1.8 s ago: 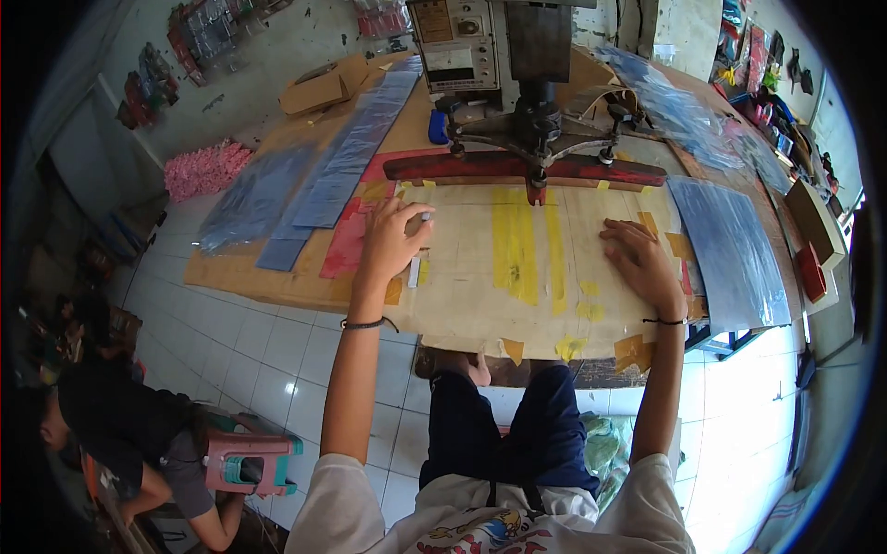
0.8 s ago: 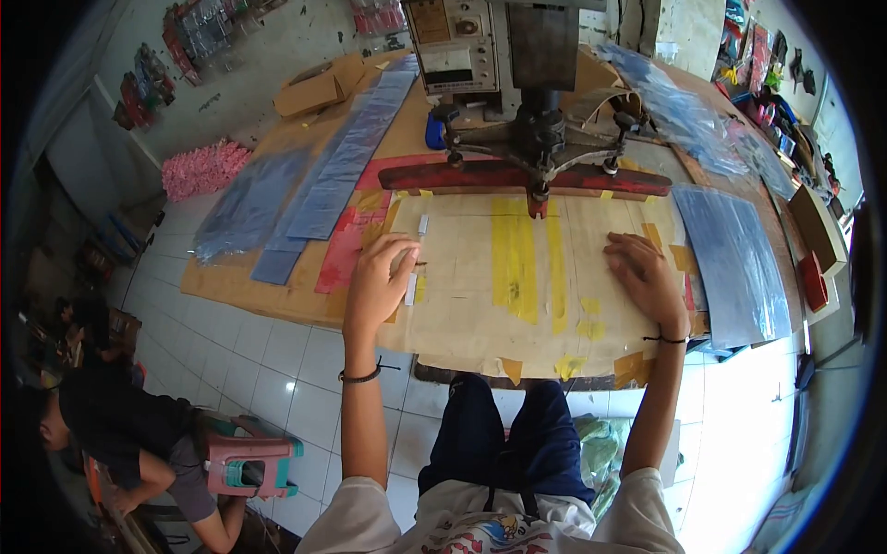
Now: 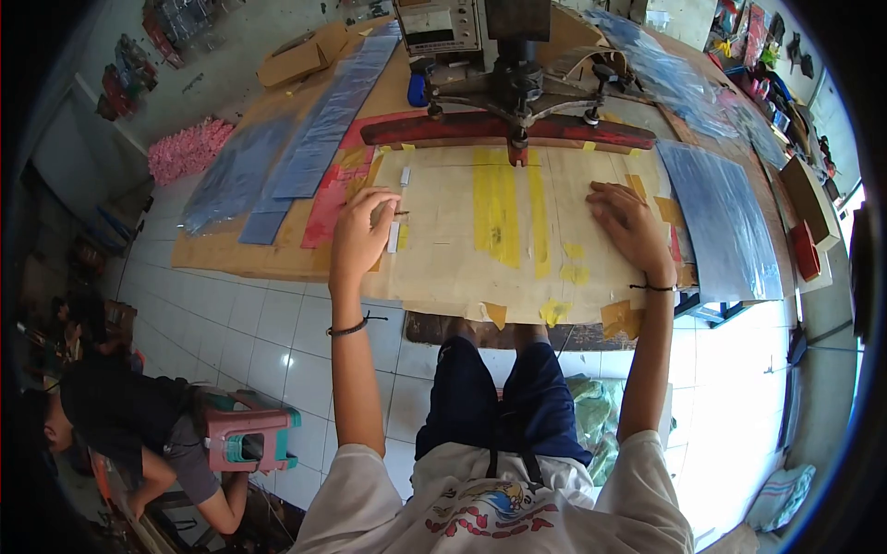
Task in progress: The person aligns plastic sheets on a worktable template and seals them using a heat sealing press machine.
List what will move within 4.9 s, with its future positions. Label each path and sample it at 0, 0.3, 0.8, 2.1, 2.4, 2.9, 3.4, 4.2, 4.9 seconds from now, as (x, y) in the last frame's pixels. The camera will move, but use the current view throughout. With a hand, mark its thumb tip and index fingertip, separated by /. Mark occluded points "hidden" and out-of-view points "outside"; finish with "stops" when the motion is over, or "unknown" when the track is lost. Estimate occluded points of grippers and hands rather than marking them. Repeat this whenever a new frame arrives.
left hand: (391, 202)/(394, 196) (392, 203)/(393, 197) (391, 204)/(394, 198) (390, 203)/(393, 199) (390, 201)/(392, 195) (390, 204)/(391, 200) (501, 232)/(494, 190) (521, 226)/(513, 166) (515, 250)/(507, 223)
right hand: (600, 213)/(595, 202) (601, 212)/(596, 202) (602, 212)/(597, 201) (602, 212)/(597, 200) (595, 208)/(591, 196) (536, 232)/(531, 197) (579, 220)/(583, 192) (583, 221)/(588, 185) (546, 237)/(541, 213)

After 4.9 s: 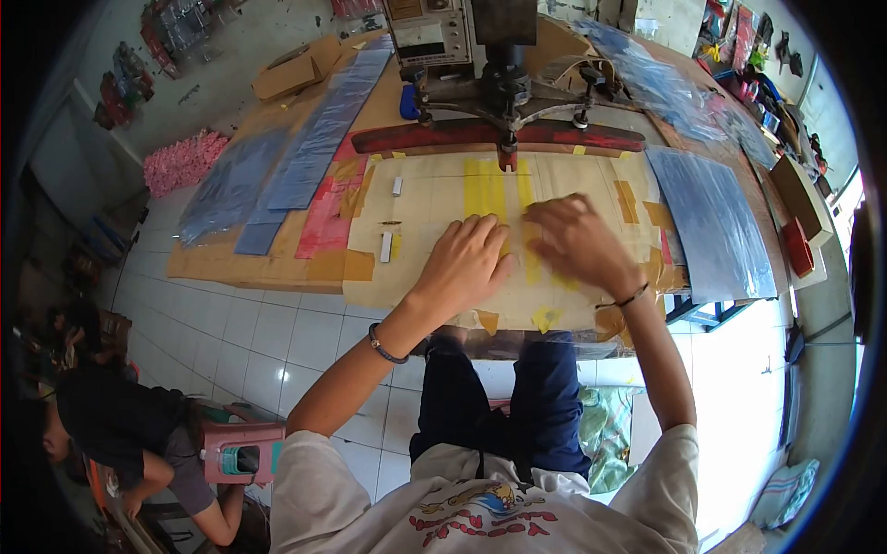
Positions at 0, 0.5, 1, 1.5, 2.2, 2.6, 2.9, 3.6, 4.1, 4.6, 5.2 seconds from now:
clear plastic sheet: (510, 252) (502, 255) (506, 260) (501, 239) stops
left hand: (506, 257)/(497, 231) (448, 263)/(434, 224) (476, 283)/(450, 229) (458, 198)/(436, 167) (446, 180)/(429, 155) (440, 177)/(423, 157) (432, 175)/(421, 158) (400, 208)/(408, 193) (397, 205)/(411, 193) stops
right hand: (536, 244)/(531, 220) (572, 252)/(577, 217) (572, 275)/(583, 233) (536, 200)/(549, 171) (536, 180)/(543, 156) (538, 175)/(544, 157) (543, 176)/(553, 154) (583, 222)/(581, 210) (577, 233)/(573, 210) stops

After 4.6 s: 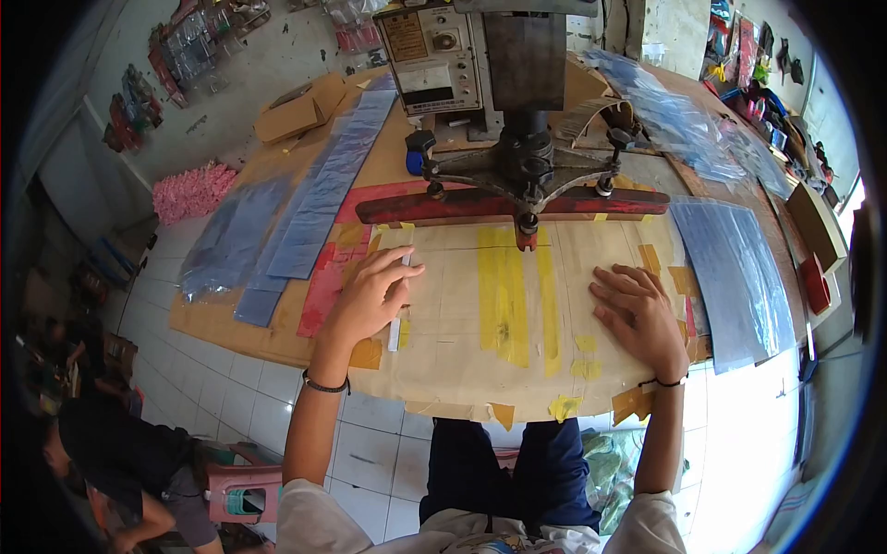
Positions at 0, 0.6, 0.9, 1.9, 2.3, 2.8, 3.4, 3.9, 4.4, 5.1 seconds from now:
left hand: (402, 280)/(419, 267) (401, 282)/(419, 269) (402, 280)/(419, 266) (405, 282)/(420, 270) (402, 275)/(412, 255) (402, 276)/(402, 252) (403, 277)/(396, 270) (410, 278)/(395, 280) (409, 278)/(391, 286) (408, 279)/(392, 288)

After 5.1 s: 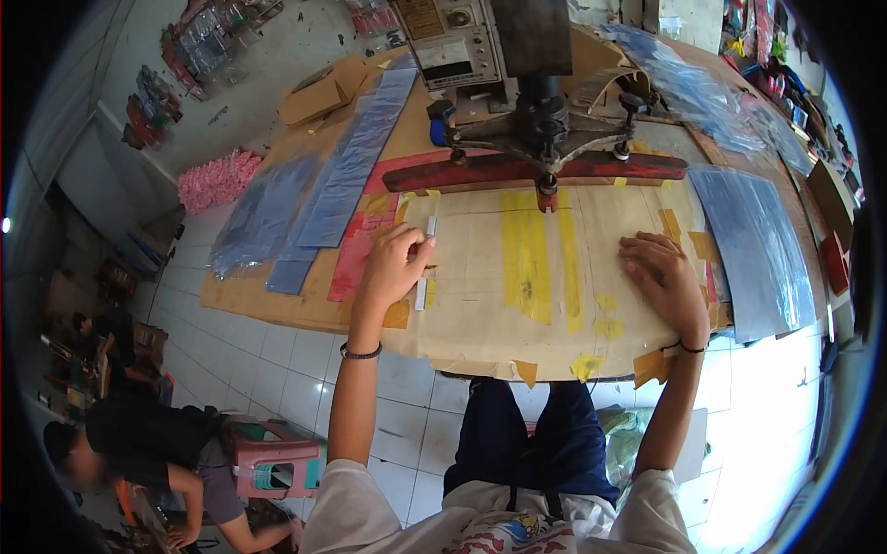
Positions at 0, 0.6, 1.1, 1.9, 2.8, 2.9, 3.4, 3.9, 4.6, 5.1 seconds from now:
clear plastic sheet: (541, 288) (540, 283) (541, 285) (543, 296) (561, 289) (563, 289) (551, 289) (548, 282) (559, 250) (230, 190)
left hand: (434, 241)/(419, 251) (430, 241)/(417, 249) (433, 242)/(421, 252) (435, 242)/(419, 248) (533, 266)/(523, 237) (532, 267)/(519, 244) (525, 251)/(521, 257) (515, 271)/(511, 270) (517, 249)/(497, 264) (214, 213)/(224, 224)
right hand: (632, 268)/(627, 254) (631, 266)/(625, 254) (564, 291)/(571, 252) (611, 267)/(615, 236) (628, 259)/(622, 248) (626, 257)/(622, 245) (600, 263)/(603, 255) (583, 261)/(591, 253) (613, 222)/(628, 221) (608, 215)/(617, 227)

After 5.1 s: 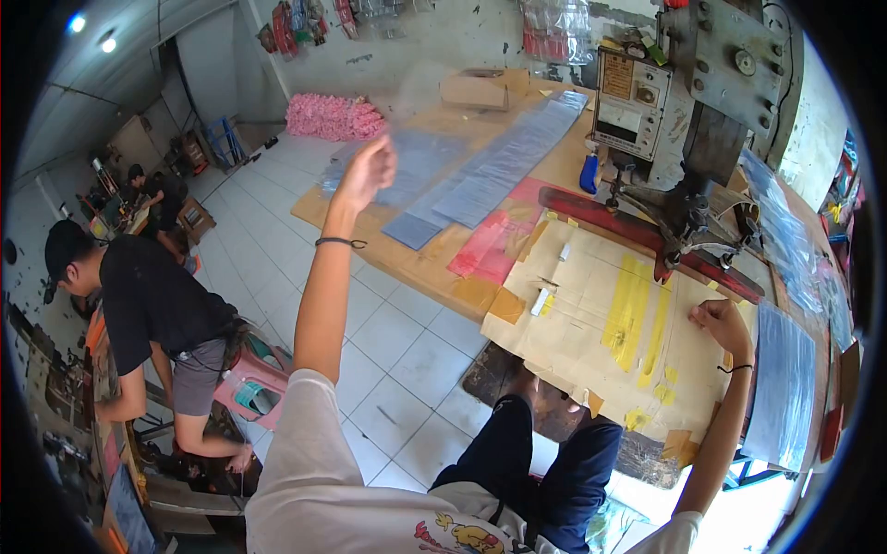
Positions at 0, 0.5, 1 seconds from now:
clear plastic sheet: (409, 127) (393, 163) (398, 163)
left hand: (383, 137)/(386, 152) (368, 169)/(375, 174) (368, 180)/(355, 180)

